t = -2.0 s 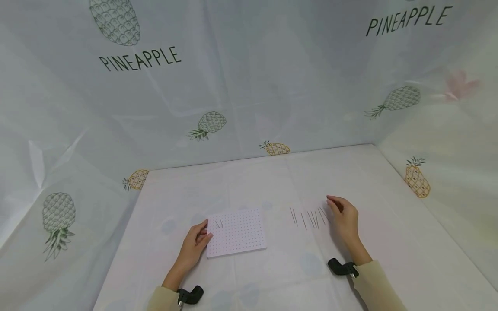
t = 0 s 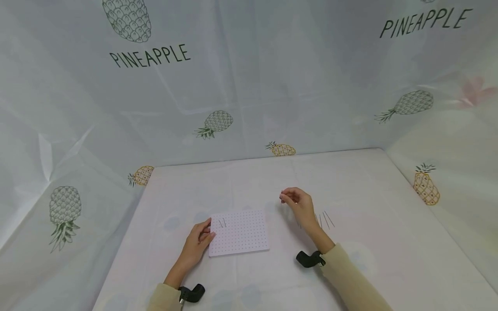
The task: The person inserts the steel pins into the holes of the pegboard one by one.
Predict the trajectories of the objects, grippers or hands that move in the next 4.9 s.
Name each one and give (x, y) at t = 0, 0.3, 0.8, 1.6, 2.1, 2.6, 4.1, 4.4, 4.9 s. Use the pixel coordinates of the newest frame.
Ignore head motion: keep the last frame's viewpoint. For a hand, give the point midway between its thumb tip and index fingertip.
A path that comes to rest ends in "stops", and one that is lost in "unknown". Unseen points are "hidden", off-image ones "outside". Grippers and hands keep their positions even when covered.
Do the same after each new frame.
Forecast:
thin steel pin: (281, 197) (276, 196) (259, 198) (237, 210) (229, 220) stops
right hand: (283, 197) (277, 195) (261, 197) (238, 208) (228, 220) (227, 222) (248, 210) (258, 205) (274, 201)

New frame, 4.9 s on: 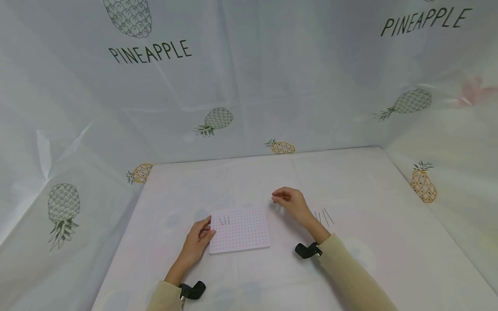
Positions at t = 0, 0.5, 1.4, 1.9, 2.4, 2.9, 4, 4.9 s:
right hand: (274, 199) (297, 198) (328, 204) (333, 209) (334, 214) (334, 217) (334, 219) (337, 209)

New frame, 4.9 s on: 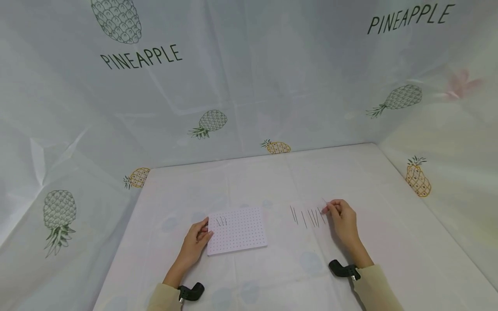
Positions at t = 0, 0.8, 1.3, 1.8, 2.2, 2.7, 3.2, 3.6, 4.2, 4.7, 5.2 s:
thin steel pin: (326, 206) (318, 194) (308, 193) (295, 194) (281, 195) (260, 198) (245, 205) (236, 212) (228, 217) stops
right hand: (333, 206) (322, 195) (312, 193) (298, 194) (284, 195) (262, 198) (246, 203) (237, 210) (228, 220) stops

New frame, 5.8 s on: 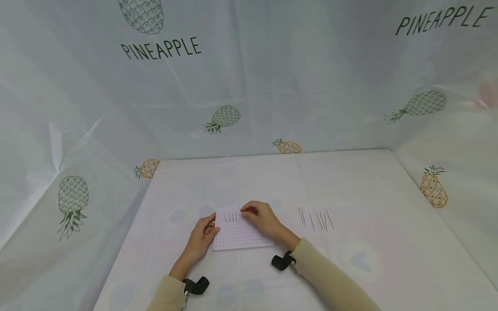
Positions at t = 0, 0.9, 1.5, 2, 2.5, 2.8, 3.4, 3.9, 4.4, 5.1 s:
right hand: (242, 215) (271, 200) (289, 198) (309, 200) (327, 206) (334, 211) (336, 218) stops

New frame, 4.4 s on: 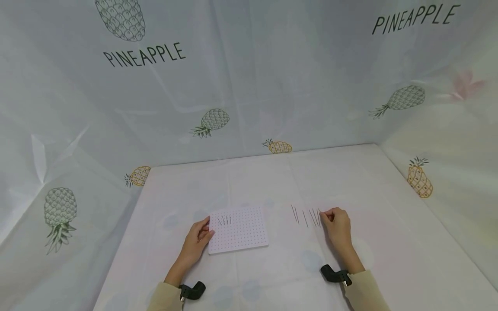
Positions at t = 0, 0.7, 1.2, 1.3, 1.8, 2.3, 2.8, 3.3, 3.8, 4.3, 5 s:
thin steel pin: (321, 216) (321, 215) (320, 215) (320, 215) (322, 214) (322, 209) (314, 207) (303, 204) (288, 202) (274, 204) (257, 207)
right hand: (326, 218) (327, 217) (326, 218) (326, 218) (328, 215) (328, 210) (317, 208) (307, 205) (291, 204) (277, 205) (260, 207)

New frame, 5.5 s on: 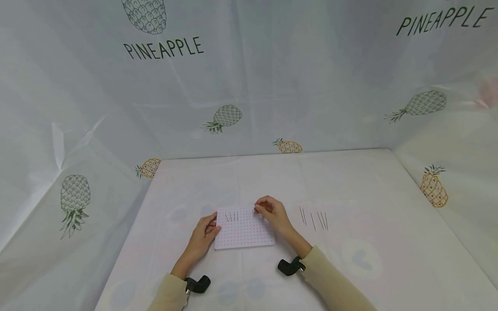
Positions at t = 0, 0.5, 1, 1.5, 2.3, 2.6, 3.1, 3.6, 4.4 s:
thin steel pin: (254, 209) (245, 212) (242, 214) stops
right hand: (256, 209) (247, 212) (242, 215) (240, 216) (241, 217) (249, 212) (267, 203) (287, 199) (314, 201)

